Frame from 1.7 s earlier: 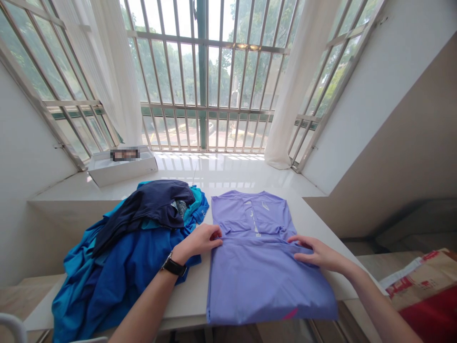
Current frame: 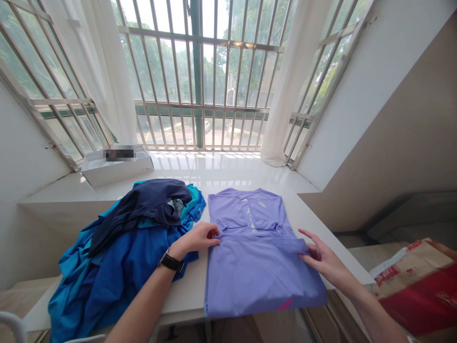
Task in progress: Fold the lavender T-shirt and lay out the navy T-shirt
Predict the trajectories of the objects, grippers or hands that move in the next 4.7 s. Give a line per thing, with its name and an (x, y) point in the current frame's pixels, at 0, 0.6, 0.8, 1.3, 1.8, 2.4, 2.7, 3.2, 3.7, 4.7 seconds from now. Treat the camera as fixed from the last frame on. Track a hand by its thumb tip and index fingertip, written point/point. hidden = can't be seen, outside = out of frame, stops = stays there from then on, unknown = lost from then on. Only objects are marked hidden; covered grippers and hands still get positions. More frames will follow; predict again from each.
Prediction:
left hand: (219, 242)/(218, 239) (279, 254)/(278, 239) (276, 247)/(273, 243) (284, 249)/(277, 247) (298, 259)/(285, 250) (299, 251)/(300, 237) (297, 255)/(296, 247) (275, 229)/(278, 221) (221, 237)/(219, 237) (240, 266)/(237, 238)
right hand: (298, 252)/(295, 231) (301, 257)/(303, 239) (293, 262)/(302, 241) (299, 259)/(297, 257) (304, 255)/(299, 247) (294, 254)/(290, 245) (295, 255)/(290, 249) (302, 255)/(304, 261) (292, 239)/(294, 243) (273, 253)/(271, 234)

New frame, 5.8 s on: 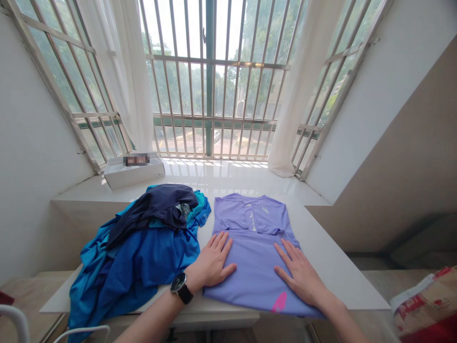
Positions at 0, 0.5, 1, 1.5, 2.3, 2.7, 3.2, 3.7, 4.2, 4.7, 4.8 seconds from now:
left hand: (237, 266)/(234, 240) (235, 259)/(234, 236) (233, 257)/(233, 236) (225, 240)/(226, 226) (212, 269)/(210, 267) (211, 275)/(208, 281) (210, 273)/(205, 287) (214, 248)/(212, 251) (219, 230)/(219, 227) (219, 226)/(219, 228) (219, 225)/(220, 228)

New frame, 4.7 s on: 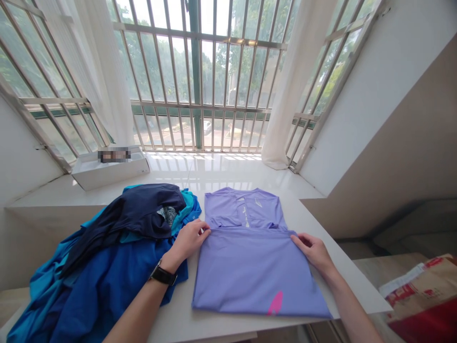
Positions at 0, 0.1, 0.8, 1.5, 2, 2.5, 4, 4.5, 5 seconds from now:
lavender T-shirt: (251, 251) (252, 250) (249, 248) (248, 266) (248, 267) (246, 268) (248, 268) (248, 278) (257, 292)
left hand: (210, 230)/(210, 232) (210, 229)/(210, 232) (232, 263)/(233, 236) unknown
right hand: (291, 236)/(292, 241) (291, 235)/(293, 242) (279, 264)/(277, 242) (285, 285)/(282, 259) (259, 252)/(262, 234) (272, 251)/(269, 238) (305, 318)/(299, 289) unknown

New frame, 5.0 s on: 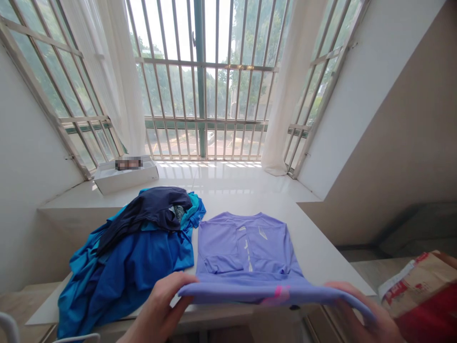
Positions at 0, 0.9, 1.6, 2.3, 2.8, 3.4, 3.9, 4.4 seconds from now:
lavender T-shirt: (250, 263) (251, 247) (249, 244) (245, 235) (246, 232) stops
left hand: (193, 291)/(199, 291) (211, 223)/(206, 229) (208, 221)/(206, 225) (229, 221)/(226, 210) (232, 224)/(226, 212) (237, 231)/(229, 215) (236, 237)/(235, 224) (243, 240)/(237, 224)

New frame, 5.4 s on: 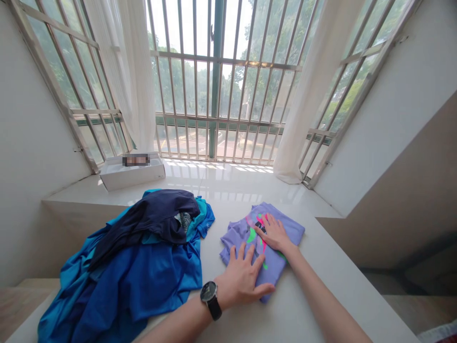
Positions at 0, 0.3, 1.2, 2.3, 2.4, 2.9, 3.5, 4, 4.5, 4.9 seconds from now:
lavender T-shirt: (262, 245) (260, 253) (253, 245) (247, 246) (247, 248) (249, 247) (249, 246) (248, 242) stops
left hand: (275, 287)/(266, 256) (269, 272)/(260, 267) (255, 282)/(253, 251) (236, 281)/(238, 282) (237, 276)/(240, 276) (238, 260)/(242, 259) (249, 305)/(251, 296) (247, 277)/(245, 278) (244, 277)/(240, 278) (238, 272)/(237, 272)
right hand: (255, 227)/(262, 216) (254, 228)/(258, 215) (252, 239)/(251, 230) (256, 283)/(253, 274) (254, 288)/(252, 275) (260, 280)/(253, 271) (264, 280)/(253, 280) (255, 287)/(251, 283) (257, 277)/(254, 277) (259, 277)/(255, 273)

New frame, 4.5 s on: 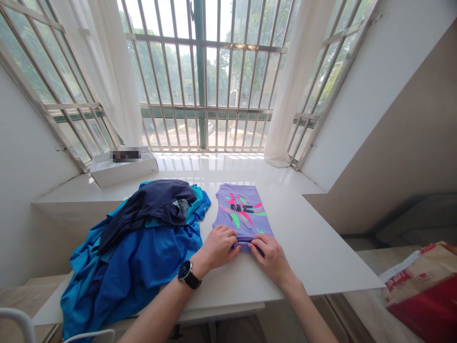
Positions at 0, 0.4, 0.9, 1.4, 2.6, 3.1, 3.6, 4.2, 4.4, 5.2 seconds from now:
lavender T-shirt: (243, 217) (242, 217) (242, 217) (245, 219) (251, 239) (254, 228) (254, 221) (258, 215) (261, 218) (252, 231)
left hand: (240, 246)/(237, 248) (235, 243)/(234, 244) (230, 246)/(237, 245) (235, 249)/(230, 249) (241, 254)/(241, 230) (240, 229)/(239, 221) (245, 239)/(238, 215) (239, 238)/(242, 223) (219, 220)/(224, 211) (232, 221)/(231, 210)
right hand: (251, 245)/(249, 245) (253, 245)/(249, 242) (259, 251)/(253, 247) (284, 252)/(279, 246) (262, 235)/(260, 226) (264, 229)/(265, 215) (263, 213)/(266, 209) (270, 209)/(272, 208) (273, 210)/(279, 216) (255, 235)/(258, 238)

